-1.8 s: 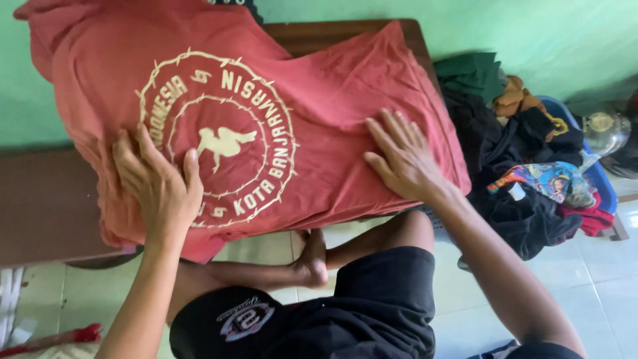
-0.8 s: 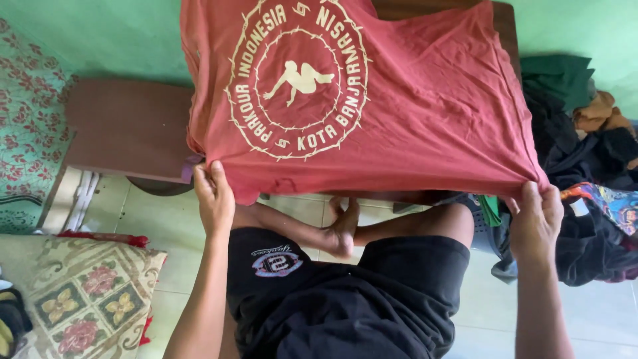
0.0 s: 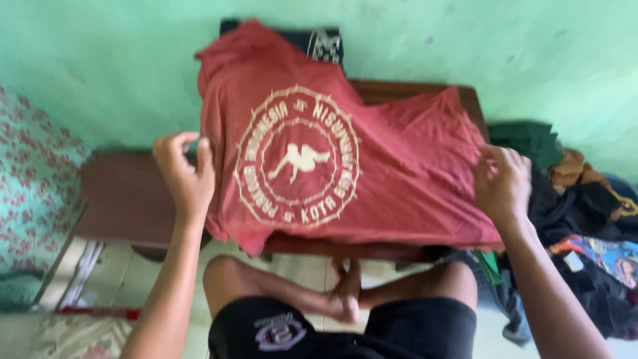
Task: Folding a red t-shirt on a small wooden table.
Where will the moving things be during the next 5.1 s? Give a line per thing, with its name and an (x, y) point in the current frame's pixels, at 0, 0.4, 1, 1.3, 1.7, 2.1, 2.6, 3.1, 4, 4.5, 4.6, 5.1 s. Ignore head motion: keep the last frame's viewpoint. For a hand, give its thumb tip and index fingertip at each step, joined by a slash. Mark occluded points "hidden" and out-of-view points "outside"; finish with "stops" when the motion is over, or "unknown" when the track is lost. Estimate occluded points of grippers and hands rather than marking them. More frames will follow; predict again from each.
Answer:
red t-shirt: (334, 165) (339, 175) (338, 173) (337, 167) (341, 151) (336, 160) (337, 133) (338, 153) (331, 189) (326, 187) stops
left hand: (205, 142)/(194, 136) (261, 45)/(229, 1) (242, 49)/(231, 30) (235, 3)/outside (223, 48)/outside (229, 68)/(221, 51) (217, 29)/(213, 9) (195, 78)/(194, 67) (235, 159)/(223, 151) (227, 133)/(223, 135) (198, 130)/(200, 130) (220, 136)/(192, 135)
right hand: (481, 162)/(482, 151) (440, 117)/(427, 83) (441, 113)/(441, 95) (443, 114)/(443, 98) (468, 89)/(474, 80) (501, 124)/(495, 118) (494, 87)/(494, 77) (519, 133)/(494, 114) (477, 160)/(487, 155) (473, 144)/(475, 149) (487, 140)/(491, 147) (460, 147)/(474, 157)

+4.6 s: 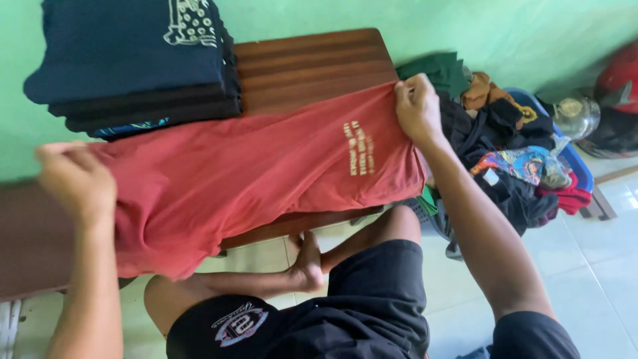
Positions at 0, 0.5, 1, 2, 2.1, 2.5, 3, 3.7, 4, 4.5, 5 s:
red t-shirt: (254, 172) (253, 177) (239, 153) (258, 138) (263, 137) (242, 146) (287, 146) (273, 174) (270, 179) (269, 176) (264, 186)
left hand: (76, 153)/(79, 153) (112, 153)/(72, 162) (48, 130)/(41, 138) (216, 199)/(210, 199) (174, 171)/(173, 176) (168, 162)/(126, 136) (133, 201)/(128, 183) (141, 195)/(126, 185) (147, 184)/(129, 168) (125, 149)/(124, 153) (265, 128)/(265, 117)
right hand: (399, 85)/(405, 91) (376, 98)/(393, 105) (418, 45)/(426, 52) (427, 126)/(426, 124) (436, 102)/(435, 101) (373, 171)/(371, 150) (445, 84)/(443, 82) (401, 126)/(409, 114) (406, 116)/(408, 114) (385, 102)/(393, 98) (392, 75)/(398, 83)

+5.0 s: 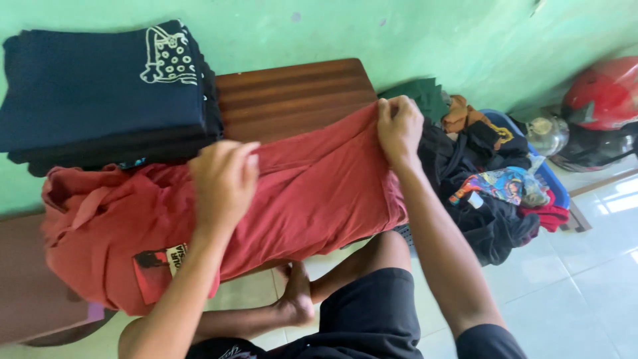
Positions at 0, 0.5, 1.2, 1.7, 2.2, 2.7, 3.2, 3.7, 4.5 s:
red t-shirt: (254, 214) (233, 205) (230, 204) (229, 211) (256, 204) (248, 202) (245, 201) (242, 198) (235, 209)
left hand: (255, 156)/(254, 145) (336, 124)/(332, 120) (321, 120)/(313, 118) (338, 138)/(330, 143) (225, 203)/(212, 189) (129, 223)/(99, 209) (92, 204)/(64, 195) (108, 199)/(70, 192) (129, 259)/(132, 242)
right hand: (382, 99)/(388, 106) (392, 88)/(393, 82) (372, 109)/(381, 127) (390, 129)/(395, 130) (451, 116)/(455, 121) (380, 109)/(389, 105) (371, 110)/(379, 105) (367, 112)/(376, 104) (373, 201)/(370, 199)

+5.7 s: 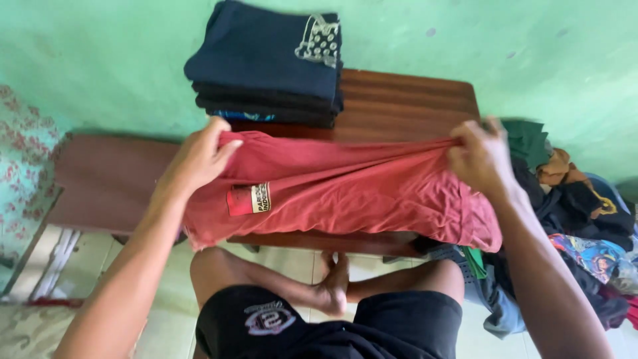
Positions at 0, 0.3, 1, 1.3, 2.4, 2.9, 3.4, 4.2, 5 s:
red t-shirt: (334, 187) (317, 125) (313, 166) (318, 193) (334, 190) (342, 192) (338, 196) (345, 223) (339, 209)
left hand: (239, 145)/(224, 134) (196, 98)/(164, 59) (185, 106)/(162, 74) (178, 160)/(172, 137) (247, 155)/(243, 160) (258, 154)/(252, 153) (254, 155)/(247, 153) (234, 218)/(221, 224) (233, 214)/(213, 201)
right hand: (458, 152)/(453, 139) (529, 122)/(528, 113) (565, 184)/(580, 163) (584, 217)/(558, 199) (488, 197)/(492, 196) (513, 197)/(515, 201) (495, 192)/(500, 206) (520, 213)/(526, 219) (461, 153)/(477, 142)

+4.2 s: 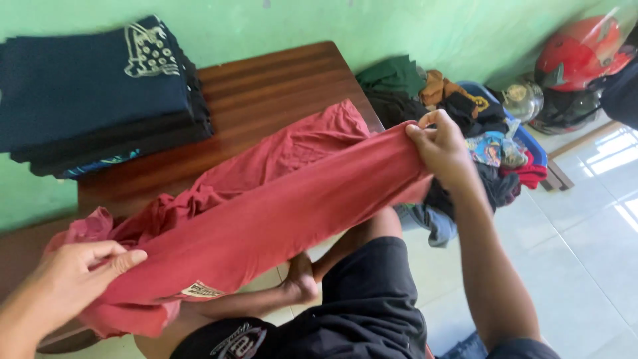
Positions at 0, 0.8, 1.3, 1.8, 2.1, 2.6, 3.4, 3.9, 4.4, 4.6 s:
red t-shirt: (254, 214) (250, 203) (250, 193) (242, 199) (253, 196) (239, 197) (240, 184) (174, 121) (228, 192) (231, 187)
left hand: (139, 261)/(131, 273) (135, 257)/(109, 255) (133, 272)/(111, 280) (46, 223)/(41, 228) (92, 197)/(62, 198) (23, 212)/outside (6, 194)/outside outside (29, 143)/(8, 158) (66, 152)/(45, 153)
right hand: (401, 138)/(408, 141) (342, 104)/(352, 88) (340, 102)/(354, 101) (341, 102)/(353, 101) (341, 102)/(356, 100) (344, 100)/(360, 101) (383, 63)/(392, 67) (435, 21)/(445, 20) (366, 82)/(370, 75) (349, 84)/(353, 79)

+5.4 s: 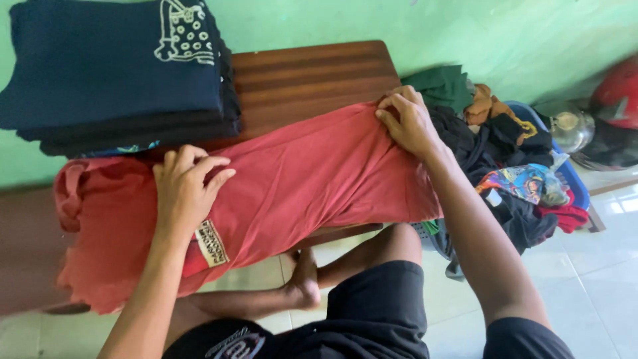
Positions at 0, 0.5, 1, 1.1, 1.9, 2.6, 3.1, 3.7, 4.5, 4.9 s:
red t-shirt: (254, 199) (253, 206) (263, 197) (264, 197) (248, 209) (293, 193) (284, 186) (269, 181) (282, 188) (275, 190)
left hand: (232, 174)/(223, 166) (220, 150)/(212, 152) (220, 151)/(211, 157) (219, 151)/(210, 157) (341, 154)/(340, 144) (449, 143)/(434, 134) (409, 126)/(392, 123) (382, 88)/(359, 94) (109, 222)/(103, 217) (94, 204)/(97, 223)
right hand: (380, 115)/(383, 105) (390, 111)/(394, 105) (418, 218)/(422, 220) (434, 210)/(434, 211) (473, 199)/(468, 198) (455, 203)/(449, 206) (463, 206)/(462, 200) (449, 193)/(445, 179) (350, 160)/(351, 131) (252, 173)/(241, 144)

